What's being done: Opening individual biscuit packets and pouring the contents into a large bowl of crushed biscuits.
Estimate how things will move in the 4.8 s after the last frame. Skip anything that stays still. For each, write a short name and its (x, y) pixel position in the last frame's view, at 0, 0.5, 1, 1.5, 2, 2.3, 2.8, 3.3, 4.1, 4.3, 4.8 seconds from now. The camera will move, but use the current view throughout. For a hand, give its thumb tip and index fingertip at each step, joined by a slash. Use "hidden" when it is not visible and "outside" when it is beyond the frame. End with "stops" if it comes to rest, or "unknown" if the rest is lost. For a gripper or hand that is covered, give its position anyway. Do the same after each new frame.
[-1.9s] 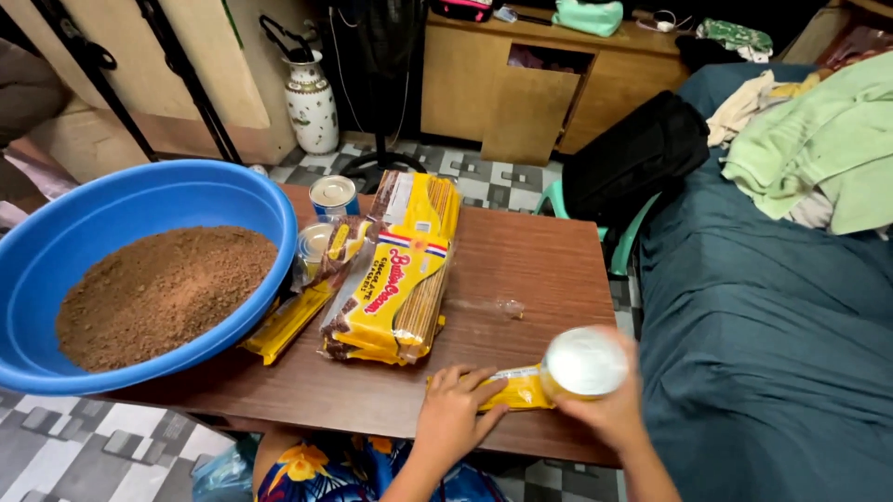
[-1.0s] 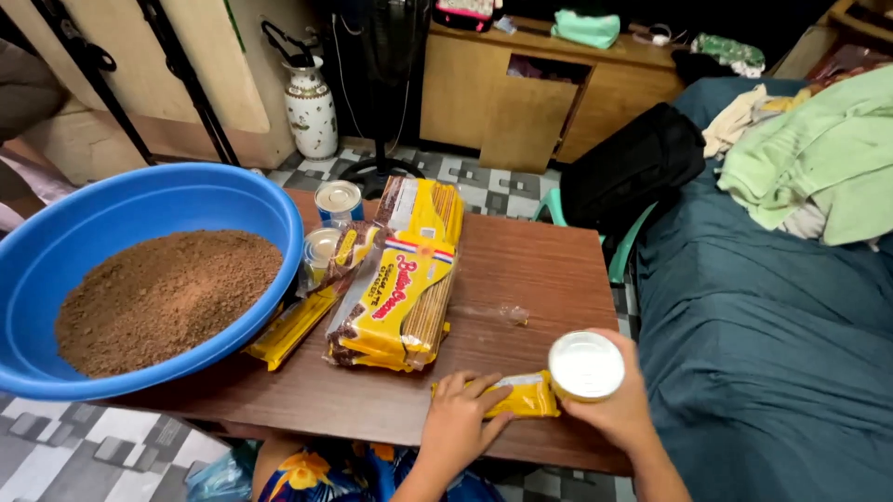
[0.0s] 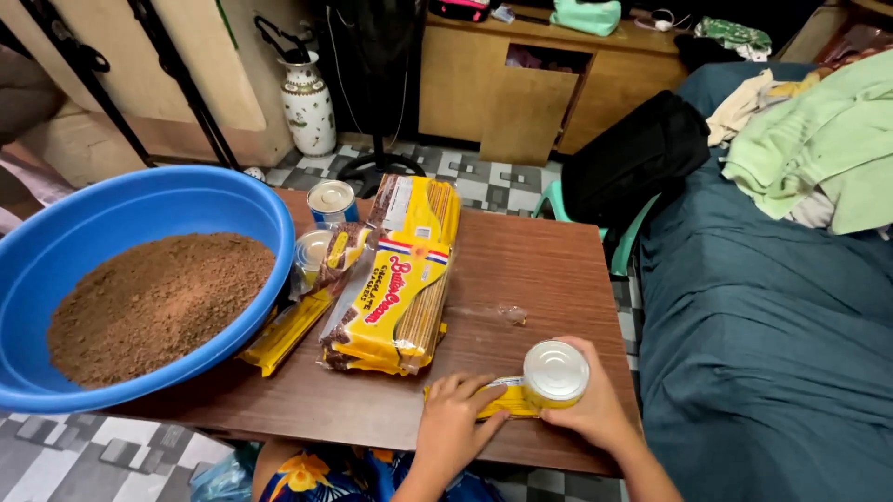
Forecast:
yellow tin can: (554, 376) (574, 378) (577, 378) (575, 379) (591, 362) (559, 373) (549, 373) (518, 377) (483, 384) stops
small yellow biscuit packet: (502, 399) (506, 397) (499, 398) (499, 396) (497, 396) (489, 400) (481, 406) (472, 409) (497, 401) stops
left hand: (509, 413)/(504, 388) (510, 413)/(504, 384) (484, 423)/(476, 386) (487, 421)/(475, 384) (484, 421)/(472, 384) (472, 420)/(459, 371) (460, 434)/(446, 373) (462, 434)/(444, 365) (463, 440)/(439, 361) (456, 439)/(438, 360) (463, 442)/(436, 358)
right hand: (542, 411)/(558, 343) (560, 412)/(578, 340) (558, 412)/(584, 340) (562, 411)/(581, 345) (565, 395)/(598, 328) (543, 406)/(565, 341) (533, 408)/(556, 336) (502, 414)/(523, 345) (463, 420)/(486, 349) stops

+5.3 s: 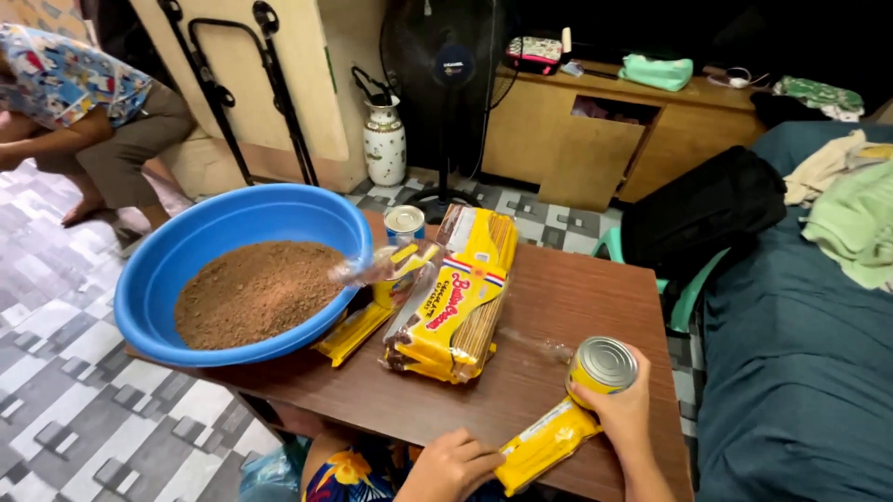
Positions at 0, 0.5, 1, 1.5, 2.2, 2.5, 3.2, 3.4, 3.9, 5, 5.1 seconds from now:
small yellow biscuit packet: (547, 443) (501, 431) (464, 428) (447, 439) (469, 408) (456, 386) (448, 381) (450, 386) (307, 241) (232, 256) (229, 244)
left hand: (502, 469)/(506, 457) (477, 392)/(479, 393) (452, 390)/(441, 380) (434, 388)/(434, 379) (462, 448)/(447, 433) (406, 389)/(395, 358) (372, 367)/(383, 363) (379, 366)/(388, 369) (223, 224)/(228, 214) (221, 204)/(214, 207) (215, 201)/(208, 199)
right hand: (573, 387)/(622, 349) (493, 415)/(484, 403) (471, 376)/(465, 363) (466, 373)/(461, 366) (487, 360)/(491, 348) (503, 356)/(516, 344) (509, 347)/(500, 339) (494, 361)/(485, 348) (355, 235)/(354, 225) (242, 204)/(241, 197) (239, 202)/(241, 194)

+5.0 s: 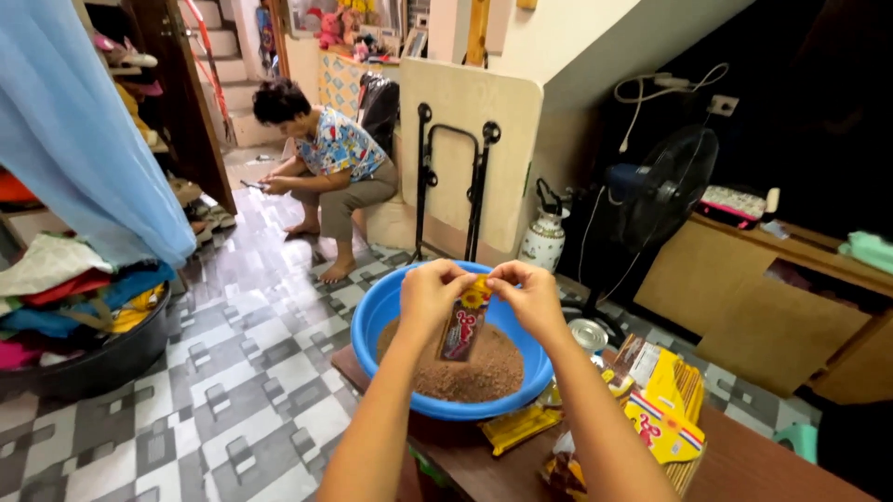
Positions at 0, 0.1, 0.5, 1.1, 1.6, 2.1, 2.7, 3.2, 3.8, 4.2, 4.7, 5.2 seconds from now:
small yellow biscuit packet: (465, 321) (469, 311) (455, 339) (462, 349) (465, 339) (465, 322) (466, 346) (462, 334) (463, 350) (467, 337) (474, 334) (471, 308)
left hand: (476, 277)/(467, 278) (477, 276)/(472, 272) (477, 293)/(478, 288) (472, 295)/(472, 293) (465, 285)/(466, 285) (473, 309)/(468, 284) (463, 304)/(472, 293) (468, 292)/(470, 289) (463, 295)/(467, 296) (458, 285)/(463, 289) (470, 299)/(470, 297) (460, 308)/(467, 300)
right hand: (489, 282)/(490, 277) (487, 280)/(490, 274) (481, 297)/(476, 291) (476, 299)/(479, 303) (484, 298)/(474, 305) (467, 289)/(467, 291) (463, 297)/(468, 290) (469, 298)/(473, 293) (473, 305)/(468, 312) (472, 305)/(465, 315) (474, 296)/(476, 300) (469, 311)/(474, 319)

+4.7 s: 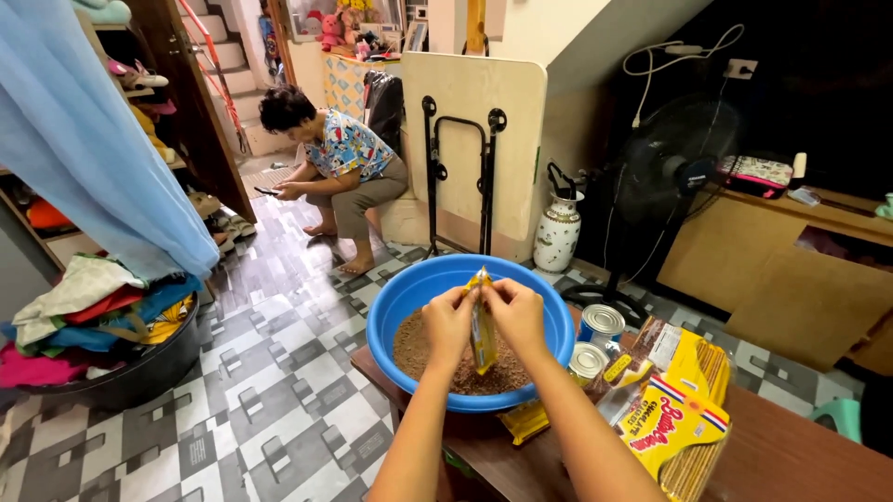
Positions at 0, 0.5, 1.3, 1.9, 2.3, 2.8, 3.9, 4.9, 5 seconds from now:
small yellow biscuit packet: (481, 326) (477, 301) (476, 323) (473, 306) (469, 305) (466, 303) (505, 302) (491, 305) (486, 303)
left hand: (476, 292)/(475, 291) (467, 302)/(473, 293) (455, 311)/(465, 300) (477, 322)/(468, 320) (464, 320)/(459, 321) (471, 330)/(462, 326) (448, 310)/(449, 295) (455, 318)/(445, 278) (449, 293)/(437, 267)
right hand: (480, 289)/(481, 293) (476, 304)/(481, 312) (494, 310)/(492, 307) (480, 313)/(484, 314) (487, 309)/(499, 307) (497, 321)/(503, 309) (524, 306)/(513, 285) (525, 310)/(520, 288) (511, 318)/(513, 293)

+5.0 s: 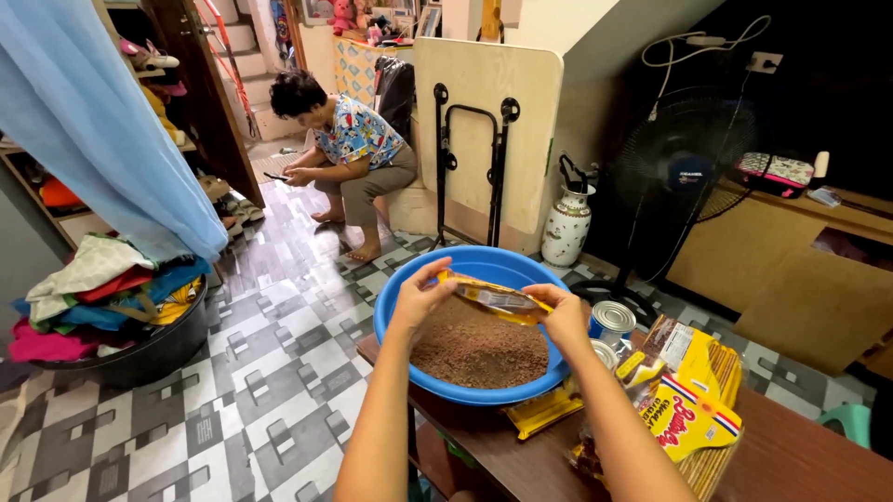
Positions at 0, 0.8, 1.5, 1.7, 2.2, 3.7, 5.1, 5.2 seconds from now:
left hand: (459, 286)/(447, 259) (455, 311)/(441, 272) (469, 308)/(458, 279) (470, 315)/(463, 282) (462, 315)/(455, 283) (451, 322)/(444, 275) (444, 300)/(441, 296) (448, 300)/(446, 295)
right hand: (520, 312)/(522, 288) (527, 297)/(532, 282) (526, 306)/(515, 294) (536, 303)/(520, 287) (538, 296)/(524, 276) (527, 298)/(534, 278) (544, 308)/(545, 298) (547, 309)/(548, 297)

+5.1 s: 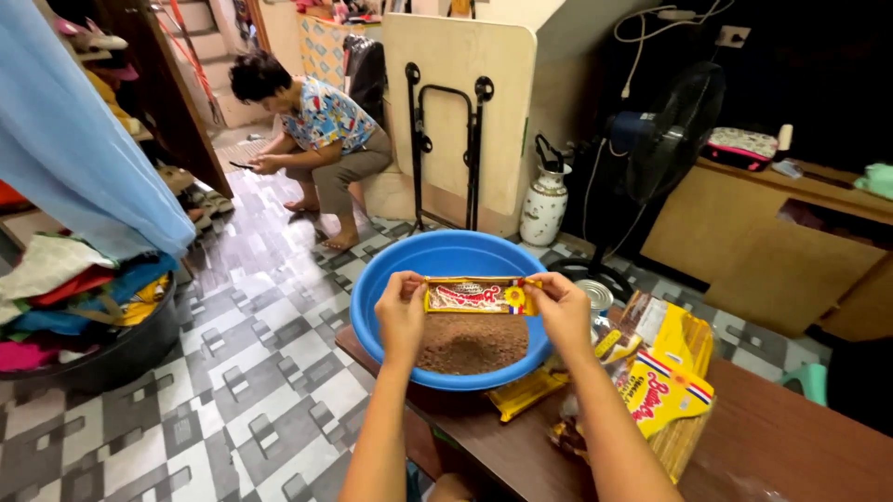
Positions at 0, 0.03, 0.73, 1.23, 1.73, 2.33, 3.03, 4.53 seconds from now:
small yellow biscuit packet: (477, 296) (480, 296) (524, 390) (533, 407) (533, 408) (535, 405) (532, 395) (520, 403)
large yellow biscuit multipack: (653, 389) (653, 389) (653, 389) (653, 389) (653, 389) (654, 389) (657, 397) (675, 408)
left hand: (423, 285)/(419, 280) (426, 285)/(423, 279) (473, 429)/(476, 412) (493, 448)/(512, 443) (532, 450)/(518, 417) (531, 435)/(524, 409) (533, 433)/(525, 405) (630, 389)/(629, 385)
right hand: (524, 288)/(524, 278) (526, 289)/(527, 277) (588, 345)/(586, 318) (545, 346)/(562, 283) (552, 357)/(555, 307) (567, 332)/(573, 315) (568, 344)/(582, 315) (700, 366)/(680, 379)

